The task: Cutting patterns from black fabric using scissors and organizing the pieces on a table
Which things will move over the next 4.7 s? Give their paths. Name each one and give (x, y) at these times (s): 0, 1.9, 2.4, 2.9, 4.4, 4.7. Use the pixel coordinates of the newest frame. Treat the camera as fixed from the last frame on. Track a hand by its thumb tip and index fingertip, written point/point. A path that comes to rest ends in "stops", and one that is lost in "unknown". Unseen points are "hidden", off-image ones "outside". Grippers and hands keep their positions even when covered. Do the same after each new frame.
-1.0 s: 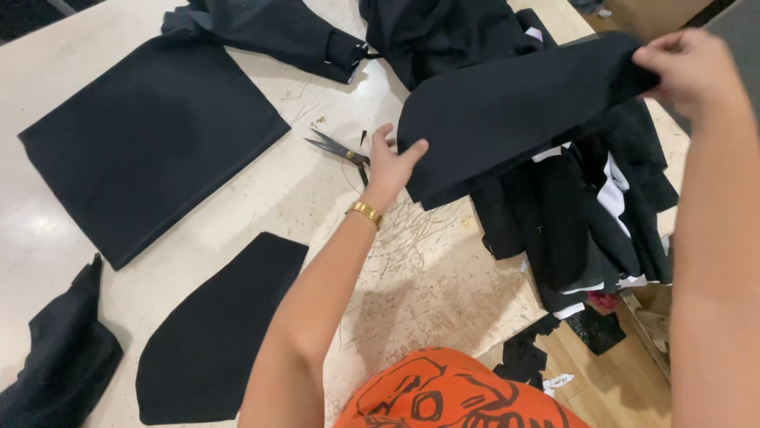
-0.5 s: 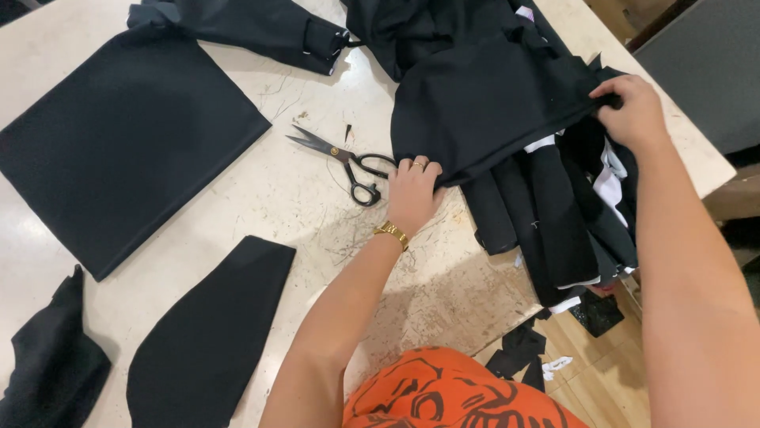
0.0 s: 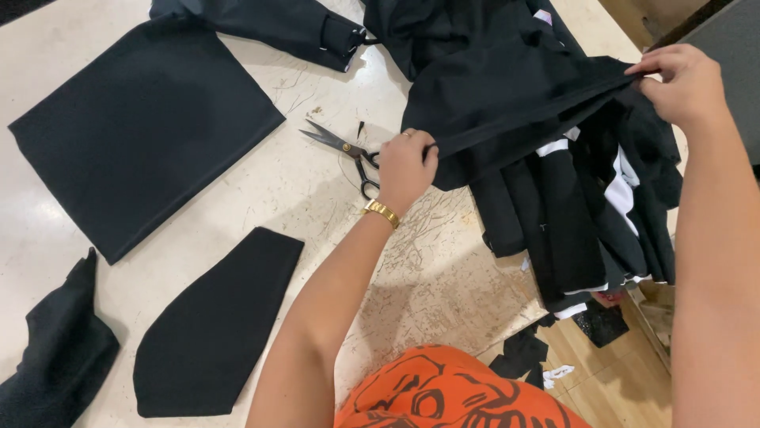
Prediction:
large black fabric sleeve piece: (511, 109) (491, 125) (487, 125) (522, 122) (489, 124) (489, 124)
left hand: (433, 148)/(434, 146) (456, 196)/(465, 192) (446, 184)/(454, 186) (443, 181)/(448, 175) (317, 268)/(303, 249) (241, 334)/(206, 330)

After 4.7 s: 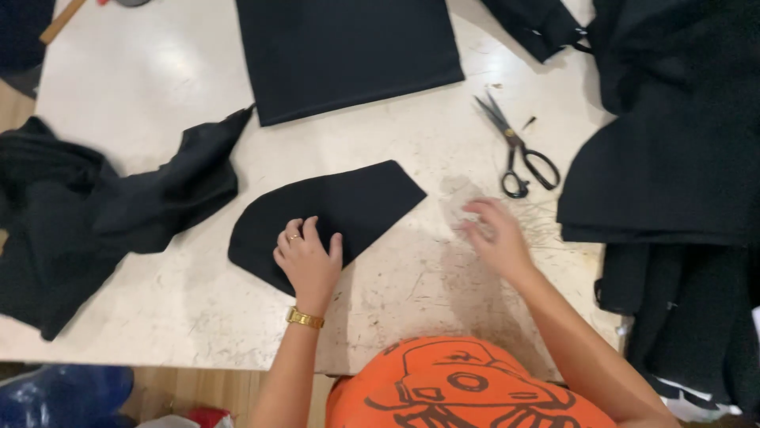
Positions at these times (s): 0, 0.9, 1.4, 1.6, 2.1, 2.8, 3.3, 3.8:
small curved black fabric piece: (321, 220) (427, 211) (448, 229) (459, 226) (480, 224) (503, 183) (509, 177) (538, 136)
black-handled tailor scissors: (514, 141) (516, 142) (552, 118) stops
folded black fabric rectangle: (350, 42) (350, 42) (350, 42) (350, 42) (350, 42) (351, 24) (352, 21) (350, 16)
left hand: (340, 238)/(318, 219) (415, 251)/(398, 214) (429, 260)/(428, 234) (411, 232)/(375, 193) (419, 201)/(408, 187) (377, 99)/(376, 89) (372, 69)/(373, 66) (373, 80)/(373, 75)
right hand: (470, 222)/(469, 205) (486, 194)/(510, 161) (469, 223)/(493, 186) (457, 258)/(477, 215) (470, 246)/(495, 206) (513, 208)/(545, 180) (465, 198)/(479, 163) (502, 145)/(534, 122)

